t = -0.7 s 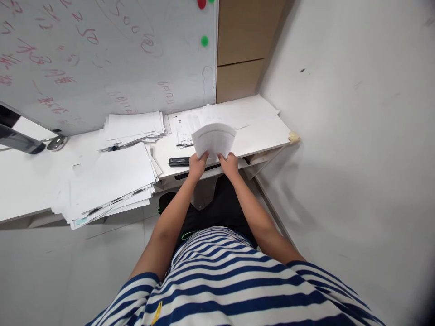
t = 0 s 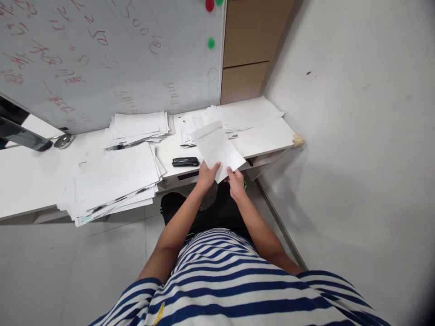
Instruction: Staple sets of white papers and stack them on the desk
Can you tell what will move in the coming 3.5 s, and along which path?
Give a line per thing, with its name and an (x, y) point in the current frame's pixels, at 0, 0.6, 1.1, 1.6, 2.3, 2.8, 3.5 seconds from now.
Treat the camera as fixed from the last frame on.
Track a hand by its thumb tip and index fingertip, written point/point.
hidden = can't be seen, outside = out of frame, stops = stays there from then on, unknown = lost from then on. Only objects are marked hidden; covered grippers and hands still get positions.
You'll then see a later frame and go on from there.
printed white paper set: (218, 150) (223, 177) (221, 176) (217, 173) stops
left hand: (218, 160)/(213, 154) (190, 164)/(187, 158) (190, 165)/(188, 157) (192, 165)/(189, 158) (199, 147)/(197, 145) (201, 148)/(195, 138) (183, 149)/(187, 151)
right hand: (229, 166)/(226, 166) (239, 183)/(237, 181) (238, 179)/(237, 182) (234, 173)/(232, 173) (237, 171)/(236, 175) (235, 172)/(234, 175) (235, 178)/(233, 178)

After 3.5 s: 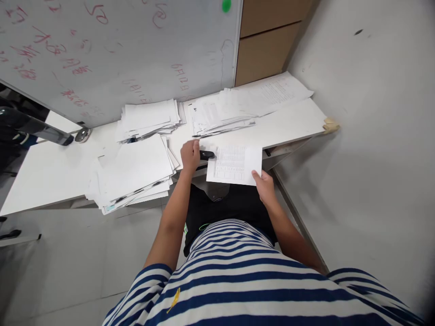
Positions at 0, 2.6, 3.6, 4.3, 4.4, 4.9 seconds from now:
printed white paper set: (235, 165) (149, 117) (153, 116) stops
left hand: (197, 141)/(200, 142) (198, 148)/(201, 153) stops
right hand: (253, 171)/(250, 170) (164, 112)/(166, 108) (226, 118)/(231, 114) (228, 118)/(227, 120) (231, 118)/(228, 116) (226, 116)/(228, 109)

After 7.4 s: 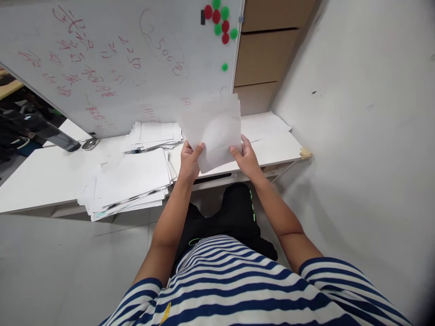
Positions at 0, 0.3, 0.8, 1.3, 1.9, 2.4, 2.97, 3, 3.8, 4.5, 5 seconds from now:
white paper set: (213, 131) (213, 138) (230, 144) (226, 150) (222, 141) (239, 172) (236, 176) (235, 176) (229, 177) (224, 172) (224, 174)
left hand: (202, 142)/(199, 136) (204, 148)/(198, 144) (222, 148)/(221, 149) (221, 155)/(219, 153) (219, 149)/(217, 148) (206, 161)/(204, 158) (200, 167)/(197, 161) (200, 167)/(197, 161) (201, 169)/(198, 163) (205, 165)/(200, 158) (210, 146)/(204, 143)
right hand: (230, 146)/(236, 132) (227, 152)/(229, 144) (234, 154)/(236, 149) (231, 159)/(235, 152) (239, 161)/(252, 155) (253, 180)/(253, 179) (252, 183)/(252, 180) (251, 182)/(251, 180) (245, 181)/(245, 180) (240, 174)/(240, 173) (241, 177)/(239, 177)

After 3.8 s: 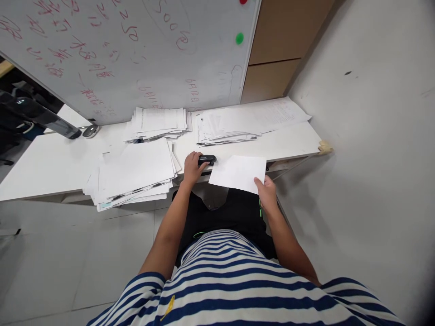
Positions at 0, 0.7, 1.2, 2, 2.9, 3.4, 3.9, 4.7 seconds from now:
white paper set: (238, 173) (232, 168) (232, 169) (232, 170) (256, 167) (220, 148) (162, 118) (164, 120)
left hand: (207, 162)/(203, 155) (211, 158)/(206, 150) (217, 137)/(210, 133) (198, 135)/(199, 135) (209, 156)/(204, 157) (213, 163)/(205, 155) (215, 163)/(204, 160) (214, 161)/(203, 158)
right hand: (254, 177)/(254, 176) (250, 169)/(248, 168) (250, 173)/(248, 173) (247, 175)/(246, 173) (277, 173)/(276, 171) (242, 150)/(241, 150) (177, 116)/(181, 116) (233, 129)/(238, 124)

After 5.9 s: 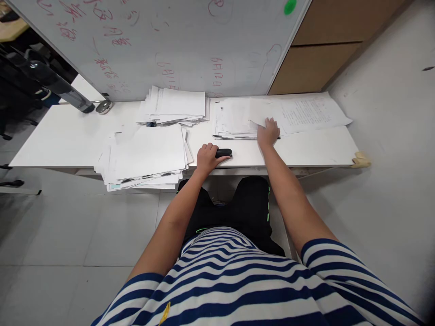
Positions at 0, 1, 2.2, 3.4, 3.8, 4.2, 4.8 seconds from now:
white paper set: (266, 113) (252, 133) (245, 143) (268, 166) (259, 170) (247, 173) (243, 174)
left hand: (228, 157)/(218, 152) (229, 146)/(216, 132) (240, 148)/(238, 147) (232, 151)/(225, 140) (222, 155)/(219, 149) (222, 156)/(220, 151) (232, 138)/(229, 141)
right hand: (261, 127)/(265, 118) (271, 138)/(263, 140) (250, 151)/(248, 149) (275, 182)/(274, 178) (276, 184)/(274, 180) (267, 182)/(264, 177) (263, 181)/(259, 176)

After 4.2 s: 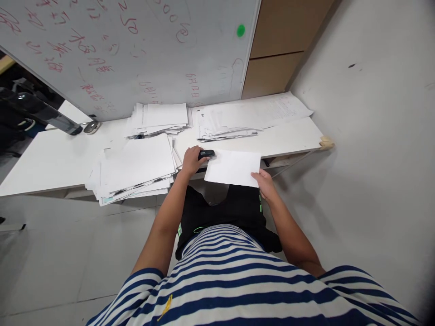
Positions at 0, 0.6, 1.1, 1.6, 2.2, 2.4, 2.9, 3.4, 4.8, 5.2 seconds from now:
white paper set: (232, 168) (228, 169) (227, 170) (231, 168) (249, 165) (248, 164) (199, 138) (160, 112) (164, 115) (164, 115)
printed white paper sheets: hidden hidden hidden hidden hidden hidden hidden (233, 116) (242, 114) (241, 114)
left hand: (208, 157)/(205, 152) (213, 139)/(211, 143) (217, 144)/(212, 147) (201, 144)/(200, 153) (199, 145)/(198, 154) (199, 145)/(198, 154) (201, 149)/(201, 150) (200, 147)/(201, 154) stops
right hand: (250, 173)/(248, 170) (246, 173)/(244, 170) (244, 175)/(242, 173) (249, 170)/(247, 172) (270, 170)/(269, 169) (269, 170)/(268, 169) (221, 139)/(223, 144) (176, 107)/(181, 107) (239, 121)/(237, 121) (240, 121)/(237, 121)

